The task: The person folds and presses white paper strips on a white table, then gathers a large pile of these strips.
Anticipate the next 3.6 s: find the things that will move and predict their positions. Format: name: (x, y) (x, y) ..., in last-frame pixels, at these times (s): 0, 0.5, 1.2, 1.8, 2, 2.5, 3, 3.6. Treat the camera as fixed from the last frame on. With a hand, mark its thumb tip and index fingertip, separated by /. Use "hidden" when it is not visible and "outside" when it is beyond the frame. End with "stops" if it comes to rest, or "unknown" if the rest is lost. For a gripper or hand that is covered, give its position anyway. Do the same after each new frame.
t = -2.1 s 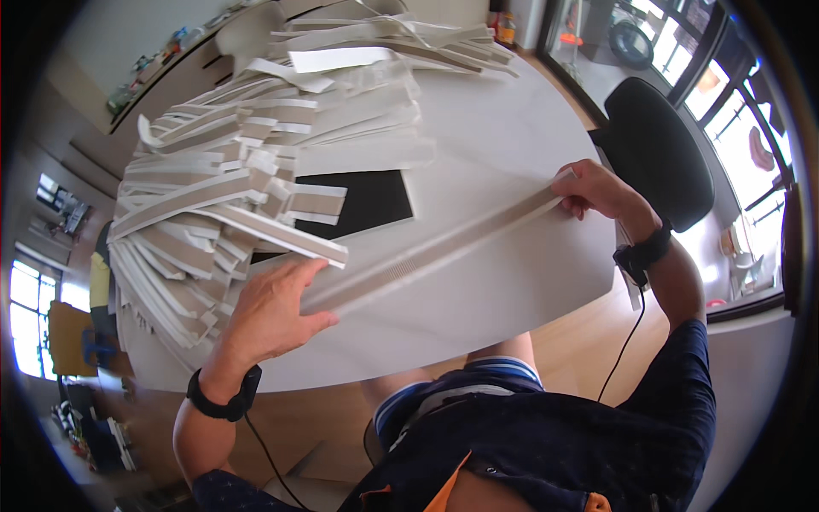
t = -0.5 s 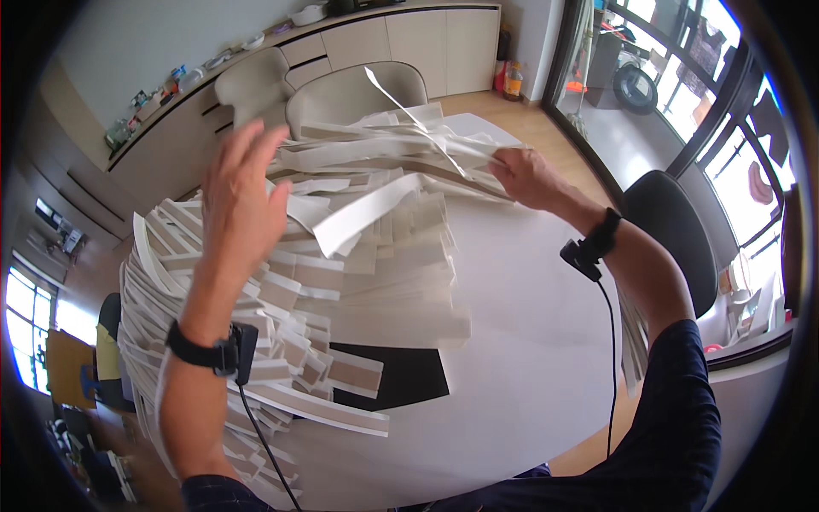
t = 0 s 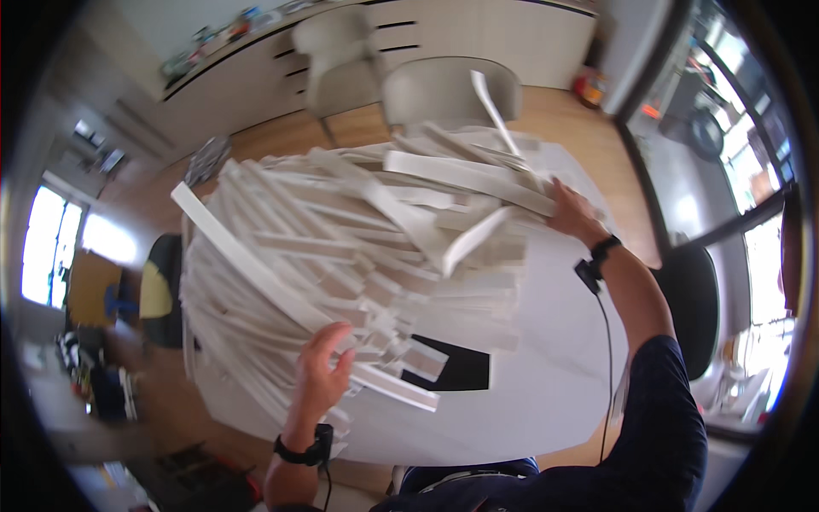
bundle of white and beige strips: (473, 173) (509, 146) (623, 69) (425, 95) hidden hidden hidden hidden
beige strip with crinkled white edges: (388, 205) (388, 205) (388, 205) (388, 205) (388, 205) (425, 173) (391, 228) (465, 238)
wide white strip: hidden hidden hidden hidden hidden hidden (302, 93) (432, 87)
beige strip with flat white edges: hidden hidden hidden hidden hidden (294, 201) (334, 240) (333, 269)
left hand: (350, 350)/(348, 327) (382, 358)/(381, 340) (477, 386)/(477, 375) (450, 389)/(449, 376) (444, 385)/(444, 371) (431, 384)/(431, 369) (386, 274)/(391, 264) (369, 314)/(378, 302)
right hand: (548, 221)/(554, 183) (619, 176)/(603, 146) (689, 92)/(662, 60) (502, 80)/(482, 40) (406, 166)/(421, 160) (404, 158)/(407, 167) (408, 266)/(392, 260) (484, 283)/(450, 272)

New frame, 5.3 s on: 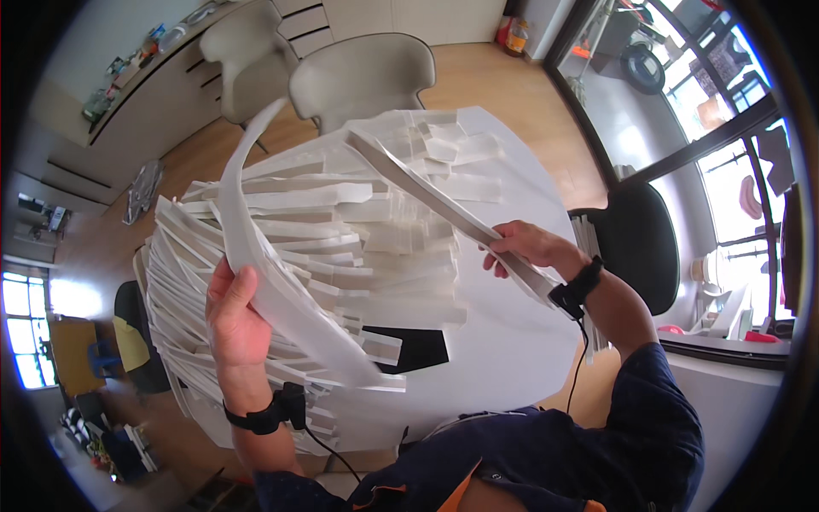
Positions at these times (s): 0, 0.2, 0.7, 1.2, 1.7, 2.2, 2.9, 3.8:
beige strip with crinkled white edges: (450, 210) (457, 230) (459, 237) (431, 287) (423, 316) (438, 371) (413, 382) (427, 389)
wide white strip: (262, 275) (285, 304) (280, 302) (288, 307) stops
beige strip with flat white edges: (279, 271) (296, 288) (339, 338) stops
left hand: (240, 273)/(247, 243) (274, 299)/(275, 283) (269, 312)/(262, 298) (438, 326)/(425, 311) (426, 375)/(429, 361) (395, 403)/(415, 383) (400, 395)/(397, 393) (420, 396)/(422, 393)
right hand: (491, 243)/(484, 250) (492, 266)/(488, 270) (487, 282)/(480, 281) (447, 343)/(444, 344) (482, 350)/(485, 345) (496, 368)/(497, 366) (480, 375)/(479, 369) (441, 416)/(430, 404)

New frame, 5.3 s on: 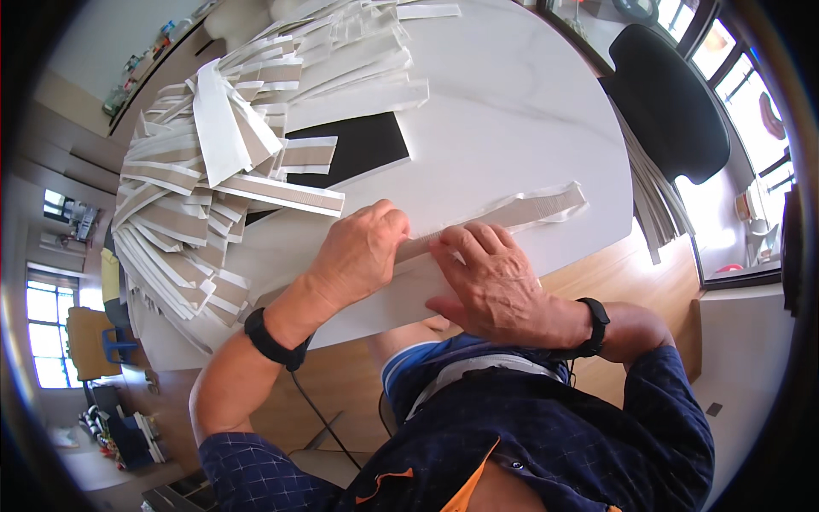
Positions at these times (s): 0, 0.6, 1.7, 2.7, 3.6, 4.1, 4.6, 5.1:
beige strip with crinkled white edges: (416, 246) (424, 246) (435, 239) (445, 237) (453, 230) (472, 229) (480, 225) (481, 223)
left hand: (404, 239)/(399, 236) (414, 236)/(414, 232) (434, 227)/(434, 222) (457, 227)/(455, 220) (493, 193)/(489, 189) (503, 191)/(499, 188) (516, 193)/(526, 185) (513, 184)/(508, 181)
right hand: (438, 303)/(434, 253) (439, 306)/(439, 246) (435, 306)/(439, 251) (430, 307)/(435, 254) (425, 304)/(432, 269) (509, 270)/(526, 217) (508, 269)/(526, 212) (505, 272)/(520, 220)

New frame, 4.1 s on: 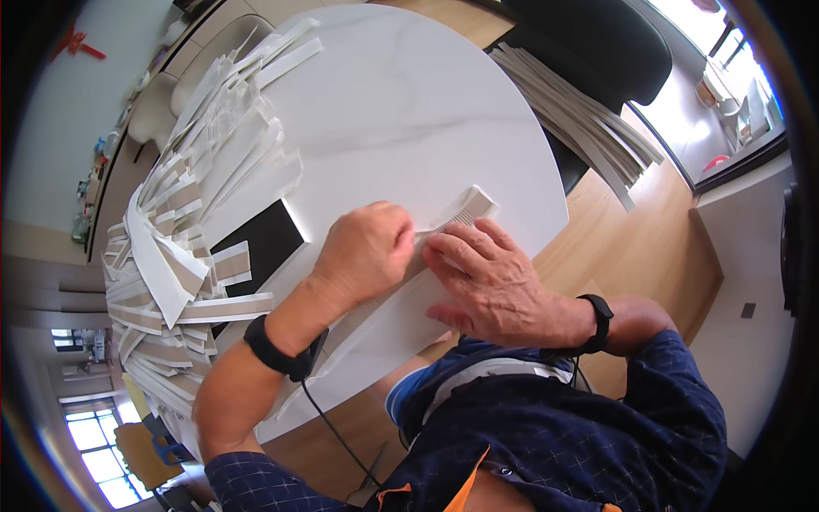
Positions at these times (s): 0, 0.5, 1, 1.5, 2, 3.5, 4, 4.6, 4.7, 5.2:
beige strip with crinkled white edges: (386, 288) (389, 284) (392, 279) (389, 281) (392, 279) (342, 335) (323, 346) (317, 350) stops
left hand: (408, 233)/(404, 231) (419, 233)/(427, 219) (414, 223)/(411, 220) (430, 224)/(432, 221) (448, 204)/(440, 200) (305, 362)/(300, 359) (273, 383)/(271, 378) (256, 388)/(255, 375) (253, 397)/(247, 383) (263, 400)/(261, 393)
right hand: (439, 312)/(435, 256) (437, 312)/(433, 252) (436, 315)/(432, 260) (433, 318)/(427, 263) (431, 318)/(426, 258) (454, 289)/(437, 242) (462, 276)/(442, 237) (467, 270)/(446, 232) (467, 271)/(447, 233) (339, 404)/(306, 386)

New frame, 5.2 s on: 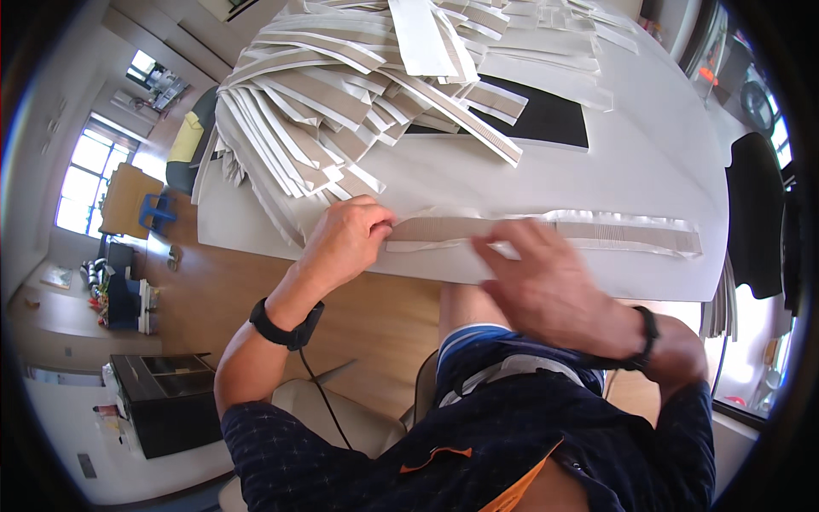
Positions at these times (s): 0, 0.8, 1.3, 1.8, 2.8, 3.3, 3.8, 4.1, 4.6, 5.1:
beige strip with crinkled white edges: (493, 230) (483, 232) (482, 230) (493, 231) (546, 234) (518, 232) (517, 235) (513, 235) (508, 236) (498, 239)
left hand: (384, 228)/(389, 220) (385, 229)/(384, 230) (390, 223)/(389, 221) (390, 208)/(387, 207) (445, 251)/(461, 240) (408, 250)/(430, 233) (416, 253)/(438, 236) (407, 250)/(432, 233) (394, 245)/(430, 219) (387, 237)/(425, 215)
right hand: (496, 290)/(490, 247) (420, 276)/(430, 239) (425, 278)/(419, 236) (416, 279)/(426, 241) (552, 252)/(556, 247) (489, 248)/(497, 241) (498, 256)/(494, 244) (476, 254)/(474, 238) (459, 253)/(456, 239) (454, 256)/(446, 242)

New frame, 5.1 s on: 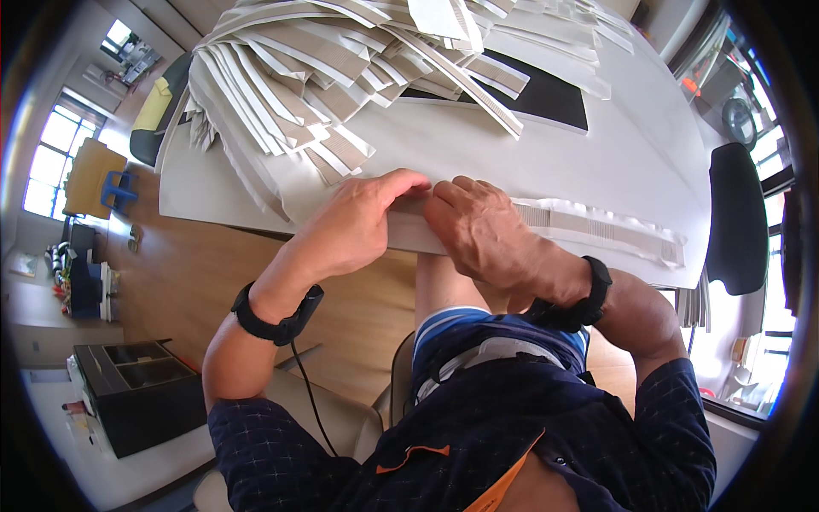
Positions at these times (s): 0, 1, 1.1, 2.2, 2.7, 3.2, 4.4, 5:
beige strip with crinkled white edges: (496, 212) (543, 224) (543, 225) (542, 225) (542, 225) (548, 225) (540, 230) (543, 231)
left hand: (376, 205)/(419, 183) (486, 231)/(492, 225) (485, 229)/(492, 224) (496, 236)/(503, 230) (503, 227)/(500, 229) (477, 235)/(478, 233) (471, 232)/(483, 226) (476, 236)/(484, 230)
right hand: (447, 229)/(439, 213) (545, 246)/(545, 233) (542, 245)/(543, 233) (542, 242)/(546, 233) (543, 234)/(544, 231) (534, 235)/(539, 232) (511, 260)/(511, 237) (536, 245)/(537, 242)

